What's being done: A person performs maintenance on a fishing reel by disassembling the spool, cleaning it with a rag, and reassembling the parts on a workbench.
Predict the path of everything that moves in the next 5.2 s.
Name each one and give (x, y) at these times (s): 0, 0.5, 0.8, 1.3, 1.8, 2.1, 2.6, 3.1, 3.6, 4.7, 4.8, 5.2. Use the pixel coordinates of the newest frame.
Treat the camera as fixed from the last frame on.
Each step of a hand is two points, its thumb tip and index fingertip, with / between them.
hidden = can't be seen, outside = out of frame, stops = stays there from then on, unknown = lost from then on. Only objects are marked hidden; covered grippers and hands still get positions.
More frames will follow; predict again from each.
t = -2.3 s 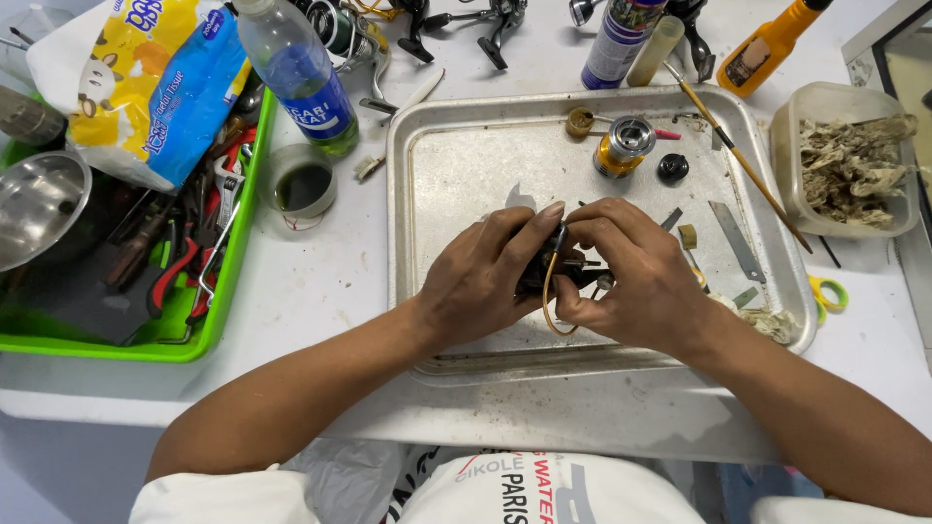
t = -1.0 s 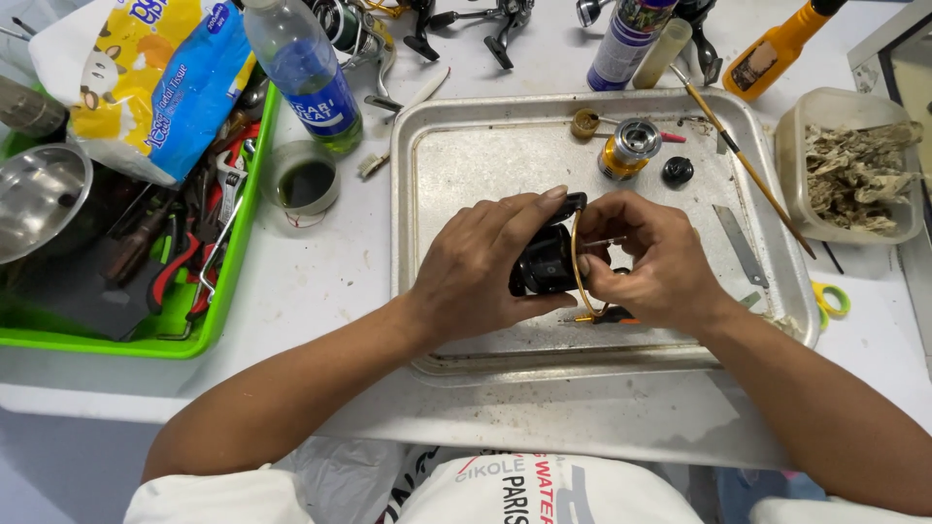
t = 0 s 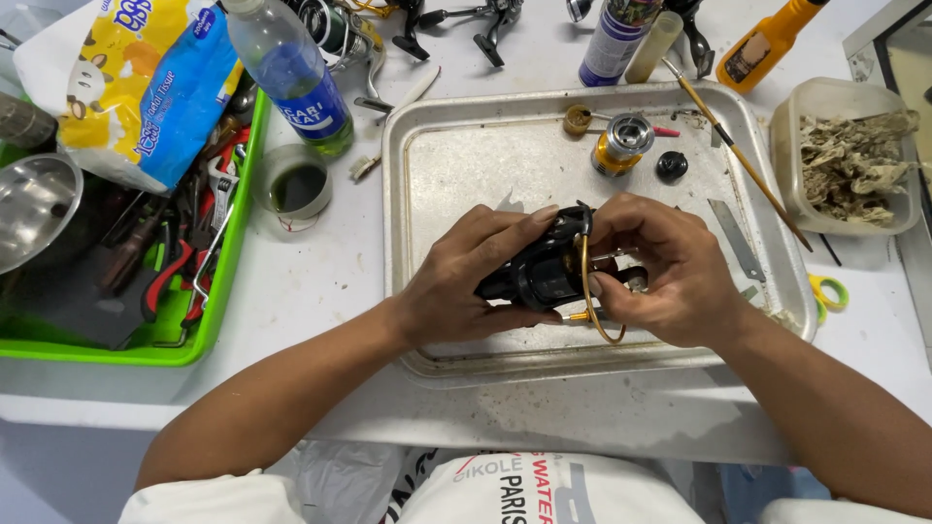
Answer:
black fishing reel body: (504, 281) (507, 272) (509, 268) (519, 283) (512, 294) (511, 299) (513, 299) (509, 287) (510, 280) (522, 273) (521, 265) (514, 250)
black reel rotor with gold bail wire: (556, 268) (567, 251) (580, 241) (587, 259) (575, 288) (570, 289) (571, 287) (570, 280) (570, 275) (554, 270) (547, 266) (543, 268)
left hand: (562, 314)/(549, 210) (570, 309)/(549, 207) (559, 297)/(532, 199) (574, 309)/(530, 233) (548, 309)/(527, 240) (525, 282)/(525, 240) (511, 268)/(518, 238) (494, 235)/(515, 230) (483, 226)/(515, 229) (550, 294)/(563, 217) (548, 297)/(546, 217) (545, 279)/(548, 239)
right hand: (578, 281)/(583, 242) (569, 293)/(564, 240) (589, 273)/(579, 226) (608, 251)/(565, 238) (580, 251)/(569, 312) (570, 250)/(561, 323) (574, 246)/(569, 321) (575, 241)/(573, 318) (583, 235)/(570, 305) (560, 287)/(567, 255) (574, 298)/(572, 236) (570, 288)/(579, 248)

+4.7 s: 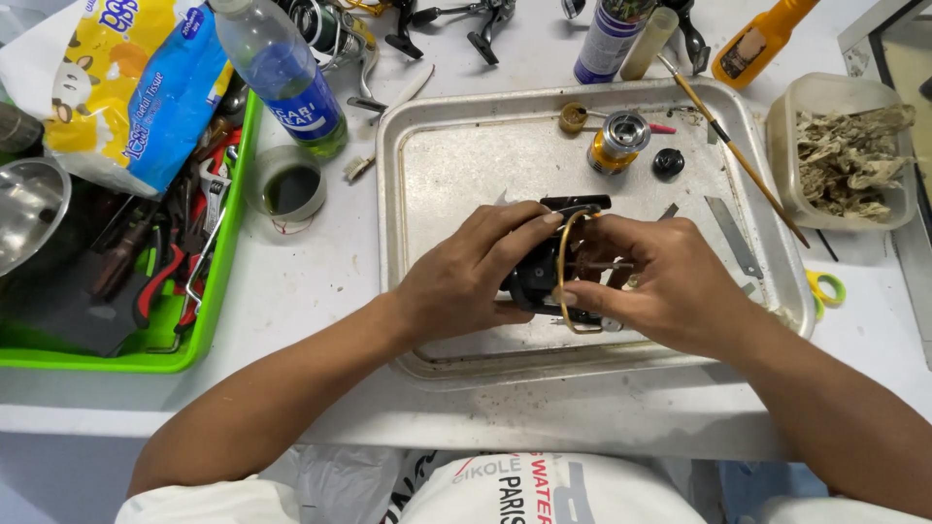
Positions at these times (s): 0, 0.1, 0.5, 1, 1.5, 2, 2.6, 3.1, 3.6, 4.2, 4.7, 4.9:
black fishing reel body: (518, 271) (517, 263) (510, 248) (513, 252) (508, 250) (508, 255) (504, 252) (495, 240) (463, 208) (474, 236) (458, 216) (450, 218)
black reel rotor with gold bail wire: (550, 268) (544, 263) (539, 266) (539, 266) (538, 268) (532, 285) (525, 281) (514, 266) (475, 212) (486, 241) (454, 172) (441, 164)
small rusty nut with washer: hidden hidden hidden hidden hidden hidden (572, 296) (575, 271) (581, 212) (536, 272) stops
left hand: (547, 292)/(559, 214) (545, 294)/(542, 214) (542, 277)/(544, 237) (538, 273)/(555, 254) (543, 270)/(560, 247) (540, 289)/(549, 266) (539, 288)/(544, 261) (528, 264)/(539, 244) (497, 234)/(476, 171) (518, 297)/(481, 204) (463, 221)/(449, 156) (433, 194)/(447, 152)
right hand: (557, 284)/(563, 252) (571, 295)/(568, 233) (567, 285)/(576, 245) (569, 281)/(575, 255) (570, 290)/(568, 258) (599, 309)/(543, 293) (597, 304)/(547, 288) (590, 282)/(578, 280) (594, 221)/(576, 212) (546, 269)/(538, 261) (594, 222)/(602, 220) (617, 201)/(628, 205)

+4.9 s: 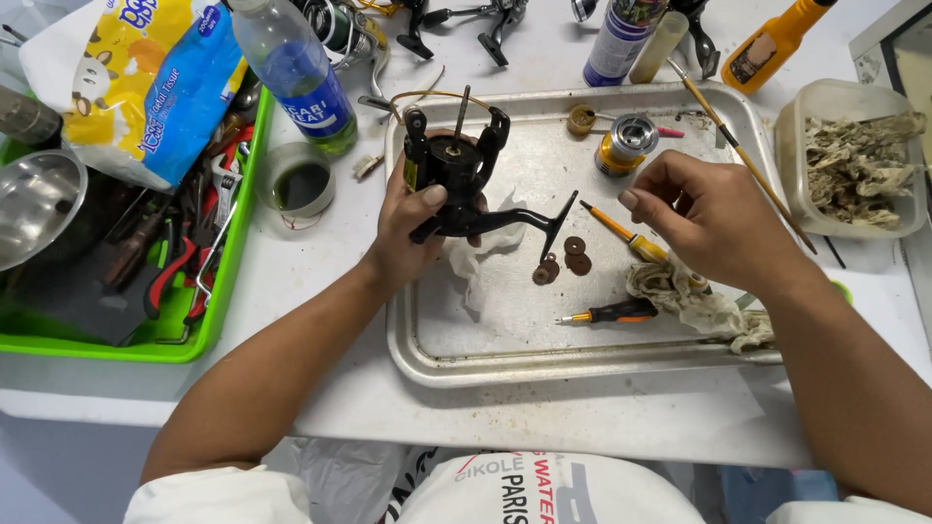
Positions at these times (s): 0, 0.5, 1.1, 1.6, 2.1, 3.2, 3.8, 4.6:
black fishing reel body: (460, 214) (495, 273) (498, 288) (506, 285) (503, 279) (483, 263) (492, 283) (490, 280)
black reel rotor with gold bail wire: (453, 160) (519, 236) (536, 256) (555, 265) (594, 239) (675, 209) (652, 262) (644, 239)
left hand: (444, 190)/(459, 149) (495, 252)/(522, 222) (516, 267)/(552, 210) (534, 291)/(548, 171) (514, 245)/(532, 165) (490, 235)/(507, 177) (490, 264)/(530, 216) (481, 285)/(516, 208)
right hand: (626, 200)/(637, 205) (615, 228)/(612, 204) (585, 252)/(592, 268) (555, 311)/(560, 253) (597, 272)/(601, 216) (724, 224)/(660, 200) (683, 294)/(619, 238) (670, 268)/(631, 199)

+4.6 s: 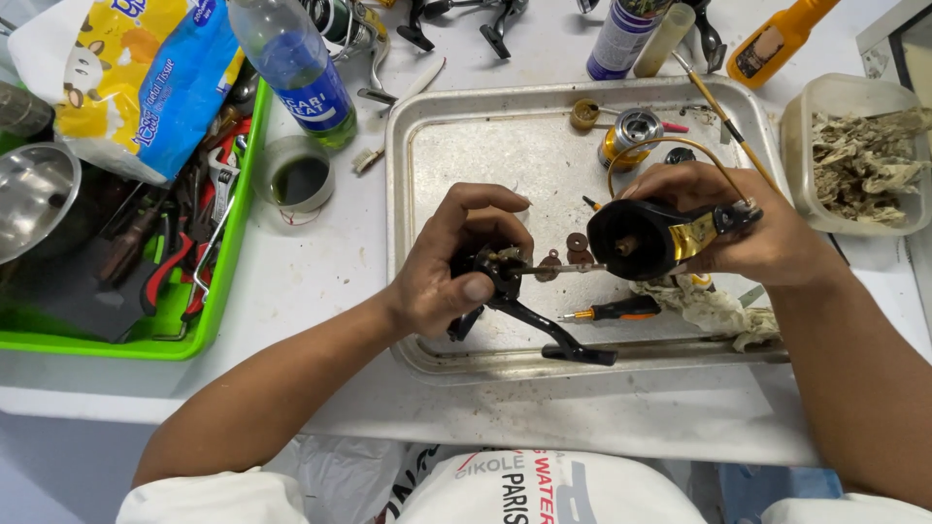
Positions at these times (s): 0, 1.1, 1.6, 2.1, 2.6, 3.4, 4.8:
black fishing reel body: (492, 279) (508, 286) (512, 298) (511, 299) (511, 294) (511, 292) (518, 305)
black reel rotor with gold bail wire: (648, 237) (651, 246) (643, 282) (638, 282) (638, 269) (637, 260) (632, 252)
left hand: (484, 285)/(519, 206) (542, 317)/(534, 268) (542, 325)/(541, 282) (543, 327)/(542, 282) (543, 326)/(533, 281) (532, 327)/(529, 273) (539, 344)/(538, 291)
right hand: (674, 268)/(635, 197) (693, 267)/(639, 205) (674, 294)/(637, 245) (666, 300)/(611, 244) (673, 286)/(618, 229) (672, 286)/(620, 223) (670, 278)/(622, 222)

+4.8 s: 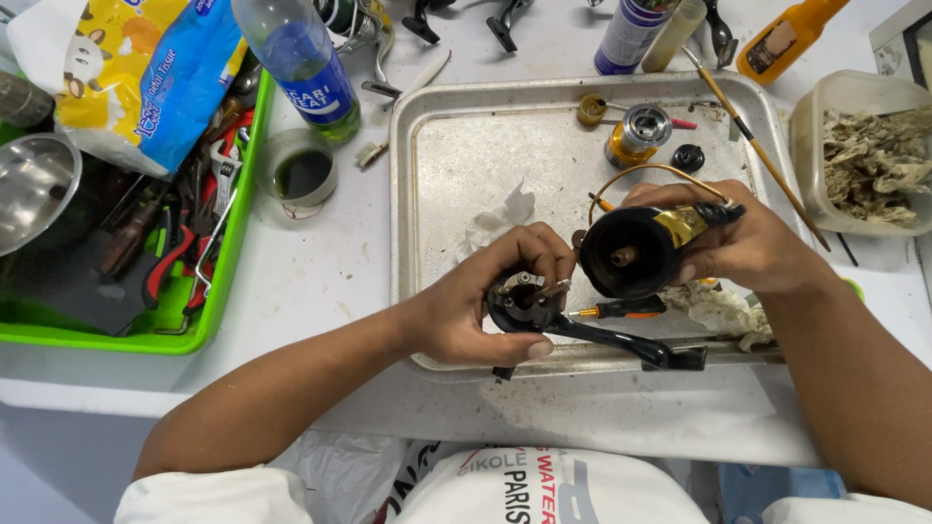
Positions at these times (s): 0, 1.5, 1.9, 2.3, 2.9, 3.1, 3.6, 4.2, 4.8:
black fishing reel body: (524, 303) (531, 310) (529, 309) (531, 308) (454, 160) (453, 154) (458, 152) (473, 169) (480, 170)
black reel rotor with gold bail wire: (639, 249) (637, 271) (635, 266) (631, 255) (637, 151) (620, 162) (600, 211) (583, 236) (583, 224)
left hand: (546, 342)/(544, 289) (547, 341)/(551, 300) (545, 339)/(551, 299) (546, 339)/(551, 297) (485, 166)/(457, 137) (486, 161)/(459, 126) (496, 154)/(473, 107) (486, 132)/(469, 128) (555, 254)/(542, 220)
right hand: (678, 276)/(630, 219) (689, 291)/(620, 236) (671, 289)/(613, 231) (664, 280)/(624, 215) (635, 171)/(644, 172) (617, 187)/(623, 168) (590, 255)/(590, 174) (595, 268)/(586, 191) (577, 253)/(582, 182)

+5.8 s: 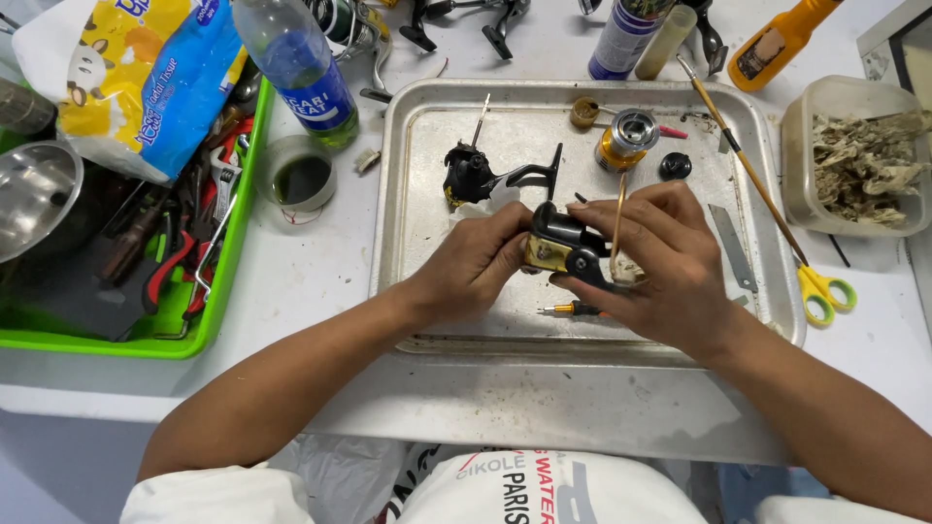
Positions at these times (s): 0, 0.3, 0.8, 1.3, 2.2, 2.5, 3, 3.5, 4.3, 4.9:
black reel rotor with gold bail wire: (568, 245) (560, 253) (572, 223) (587, 215) (585, 217) (618, 174) (612, 192) (623, 193) stops
yellow and blue tissue pack: (146, 77) (146, 77) (146, 77) (146, 77) (146, 77) (146, 77) (146, 77) (146, 77) (146, 77) (135, 54)
left hand: (532, 234)/(547, 246) (539, 249)/(572, 248) (534, 241)/(537, 260) (542, 256)/(552, 242) (532, 251)/(518, 249) (497, 199)/(489, 171) (500, 213)/(498, 207) (213, 164)/(216, 135) (170, 216)/(171, 218) (139, 185)/(99, 84)
right hand: (556, 271)/(569, 208) (549, 287)/(599, 214) (578, 239)/(588, 190) (613, 221)/(610, 198) (622, 230)/(583, 184) (618, 202)/(621, 144) (615, 207)/(616, 163) (619, 210)/(646, 182) (618, 217)/(652, 187) (621, 216)/(658, 194)

